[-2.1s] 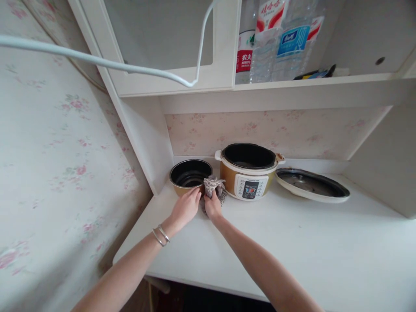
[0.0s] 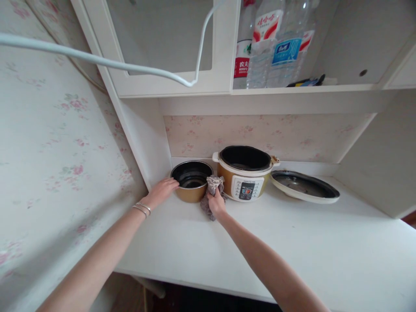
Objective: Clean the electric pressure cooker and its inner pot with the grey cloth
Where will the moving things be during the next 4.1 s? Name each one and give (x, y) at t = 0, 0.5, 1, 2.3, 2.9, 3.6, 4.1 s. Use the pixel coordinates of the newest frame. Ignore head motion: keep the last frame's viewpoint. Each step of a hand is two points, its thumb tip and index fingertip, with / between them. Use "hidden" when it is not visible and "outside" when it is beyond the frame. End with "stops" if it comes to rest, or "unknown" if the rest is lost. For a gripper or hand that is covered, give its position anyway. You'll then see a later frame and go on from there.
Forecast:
grey cloth: (213, 192) (214, 191) (212, 195) (212, 192) (210, 197) (212, 168) (258, 157)
left hand: (179, 187)/(180, 189) (195, 185)/(199, 181) (186, 190)/(190, 188) (171, 185)/(173, 181) (203, 201)/(203, 192) (211, 158)/(208, 158) (261, 155)/(261, 156)
right hand: (209, 193)/(212, 185) (208, 194)/(212, 184) (203, 197)/(208, 188) (209, 192)/(212, 182) (204, 202)/(206, 191) (262, 190)/(251, 191) (290, 213)/(282, 212)

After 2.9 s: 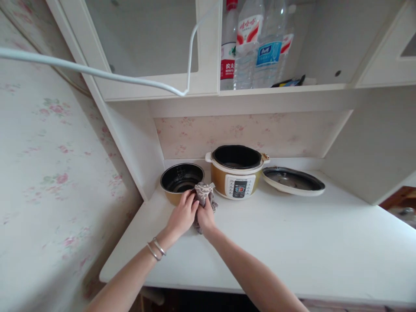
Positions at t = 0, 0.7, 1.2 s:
grey cloth: (204, 198) (205, 168) (249, 156)
left hand: (197, 202)/(197, 193) (204, 158)/(201, 159) (252, 153)/(252, 154)
right hand: (198, 203)/(200, 191) (254, 187)/(243, 189) (281, 207)/(274, 208)

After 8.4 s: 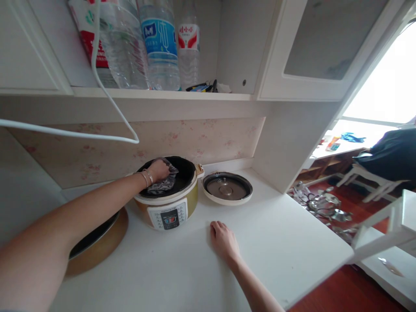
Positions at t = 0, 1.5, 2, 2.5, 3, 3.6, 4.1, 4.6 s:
grey cloth: (166, 179) (180, 169) (166, 181) (166, 185) (165, 190) (114, 205) outside outside
left hand: (173, 174)/(170, 175) (174, 173)/(179, 176) (170, 182)/(169, 178) unknown
right hand: (214, 227)/(211, 229) (214, 226)/(211, 228) (215, 227)/(212, 229) (215, 227)/(212, 229) (214, 228)/(212, 229) (213, 236)/(211, 237) (211, 243)/(209, 241) (199, 283)/(198, 263)

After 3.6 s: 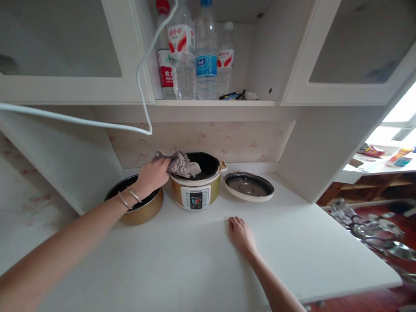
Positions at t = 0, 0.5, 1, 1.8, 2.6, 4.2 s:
grey cloth: (181, 165) (159, 233) (197, 252) (245, 261) (229, 250) (229, 250)
gold inner pot with black lining: (135, 201) (135, 201) (135, 201) (135, 201) (134, 200) (196, 160)
left hand: (164, 170)/(171, 163) (157, 214)/(162, 210) (201, 220)/(210, 222) (164, 258)/(168, 261) (122, 273)/(132, 266) (133, 270)/(139, 267)
right hand: (231, 223)/(229, 224) (229, 226)/(227, 225) (219, 242)/(218, 232) (212, 232)/(211, 225) (145, 201)/(141, 205) (201, 165)/(200, 164)

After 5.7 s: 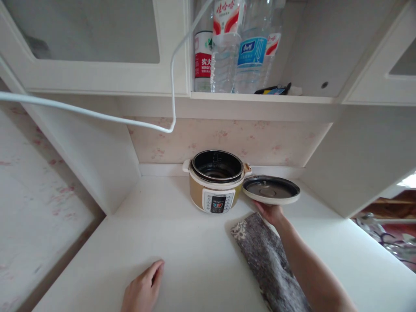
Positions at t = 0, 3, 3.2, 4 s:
pressure cooker lid: (271, 190) (211, 163) stops
right hand: (267, 194)/(261, 192) (207, 148)/(213, 147) (206, 150)/(211, 148) (208, 152)/(209, 149)

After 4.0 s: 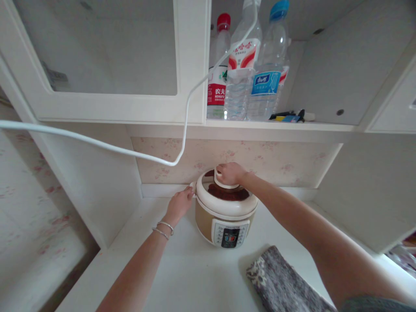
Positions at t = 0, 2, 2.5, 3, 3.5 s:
grey cloth: (286, 284) (162, 240) (205, 185) (211, 190) (262, 201)
pressure cooker lid: (226, 191) (245, 196) stops
left hand: (192, 192)/(194, 190) (169, 214)/(167, 216) (223, 170)/(215, 172) (212, 184)/(213, 178) (276, 212)/(268, 190)
right hand: (218, 175)/(219, 172) (316, 280)/(311, 279) (310, 281)/(305, 280) (305, 277)/(300, 276) (267, 258)/(260, 254)

